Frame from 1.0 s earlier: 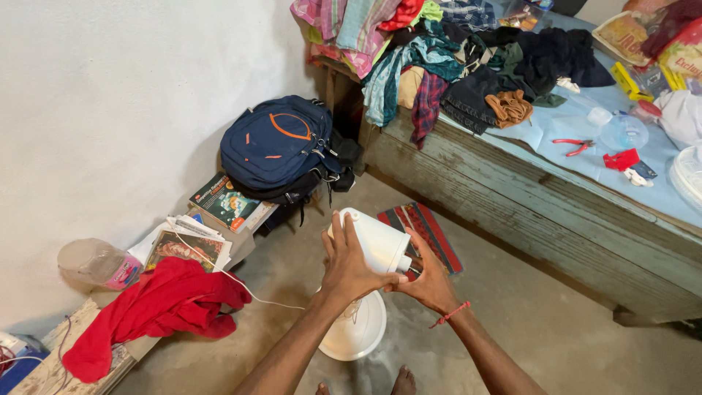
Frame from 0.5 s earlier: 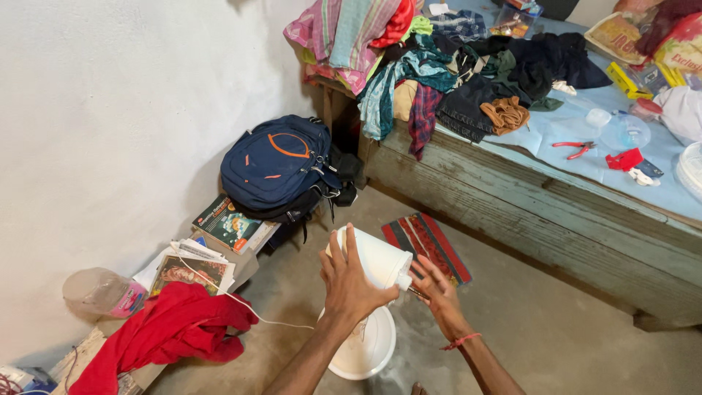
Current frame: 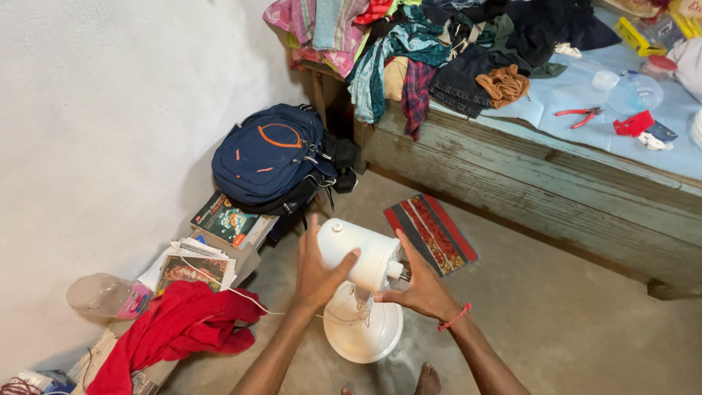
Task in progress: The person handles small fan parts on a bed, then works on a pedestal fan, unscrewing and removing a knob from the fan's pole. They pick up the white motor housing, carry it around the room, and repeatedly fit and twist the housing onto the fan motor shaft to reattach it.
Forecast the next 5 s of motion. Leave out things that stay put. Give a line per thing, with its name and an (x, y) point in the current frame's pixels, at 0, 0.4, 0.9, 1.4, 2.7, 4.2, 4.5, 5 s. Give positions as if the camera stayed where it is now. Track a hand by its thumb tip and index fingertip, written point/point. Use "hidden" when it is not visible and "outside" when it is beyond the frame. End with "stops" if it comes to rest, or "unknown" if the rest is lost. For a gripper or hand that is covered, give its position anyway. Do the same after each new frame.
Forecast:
left hand: (361, 255)/(312, 215) (344, 233)/(329, 248) (347, 232)/(319, 250) (349, 231)/(331, 245) (346, 241)/(342, 255) (379, 301)/(319, 246) (374, 299)/(317, 243) (381, 299)/(319, 243)
right hand: (374, 301)/(399, 228) (371, 298)/(398, 232) (377, 301)/(410, 239) (375, 297)/(404, 232) (376, 299)/(392, 230) (386, 261)/(355, 233) (385, 256)/(359, 234) (386, 258)/(365, 230)

